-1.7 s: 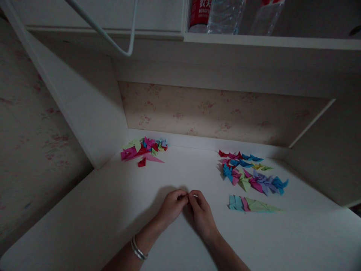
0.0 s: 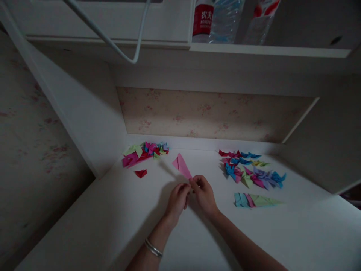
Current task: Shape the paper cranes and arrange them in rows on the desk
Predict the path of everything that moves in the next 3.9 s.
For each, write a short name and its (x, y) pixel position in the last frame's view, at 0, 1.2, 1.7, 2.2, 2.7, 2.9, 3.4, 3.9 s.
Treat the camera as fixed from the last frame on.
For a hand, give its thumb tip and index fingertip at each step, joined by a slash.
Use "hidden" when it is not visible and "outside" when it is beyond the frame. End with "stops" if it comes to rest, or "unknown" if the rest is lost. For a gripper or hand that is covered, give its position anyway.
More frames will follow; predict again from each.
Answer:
pink folded paper airplane: (183, 167) (198, 182) (201, 184) (201, 184) (203, 185) (202, 185) (228, 181) hidden
left hand: (190, 186)/(192, 189) (198, 193)/(195, 200) (199, 195)/(197, 200) (198, 195)/(198, 200) (199, 195)/(199, 200) (199, 196)/(198, 199) (202, 201)/(201, 202) (202, 201)/(201, 202)

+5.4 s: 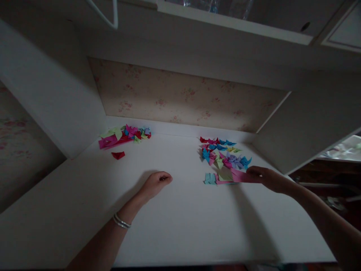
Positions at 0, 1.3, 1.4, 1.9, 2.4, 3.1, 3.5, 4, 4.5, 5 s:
pink folded paper airplane: (241, 177) (228, 179) (227, 178) (227, 179) (230, 180) (232, 179) (227, 180) (231, 179) (232, 180) (235, 182)
right hand: (250, 174)/(246, 175) (238, 185)/(230, 178) (238, 184)/(230, 178) (240, 186)/(230, 181) (240, 186)/(233, 180) (234, 183)/(228, 175) (230, 185)/(225, 178) (237, 184)/(232, 178) (238, 184)/(232, 178) (218, 180)/(216, 178)

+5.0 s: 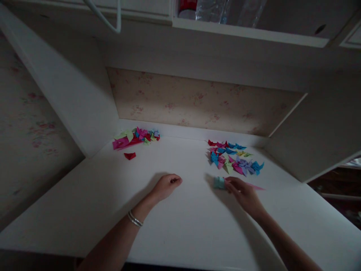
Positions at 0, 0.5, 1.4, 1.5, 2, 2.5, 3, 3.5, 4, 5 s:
red paper crane: (130, 156) (130, 156) (130, 156) (130, 156) (130, 156) (132, 157) (139, 157) (172, 174) stops
left hand: (181, 181)/(182, 184) (178, 177)/(179, 180) (179, 180)/(180, 182) (178, 179)/(179, 181) (123, 160)/(121, 153) (128, 159)/(129, 153) (135, 158)/(135, 154) (166, 170)/(166, 167) (167, 172)/(168, 172) (167, 172)/(167, 173)
right hand: (228, 184)/(226, 183) (179, 172)/(177, 177) (180, 176)/(176, 179) (180, 176)/(176, 179) (178, 178)/(175, 181) (177, 178)/(174, 182) (177, 178)/(175, 182) (178, 177)/(174, 177) (179, 176)/(176, 181) (180, 175)/(178, 180)

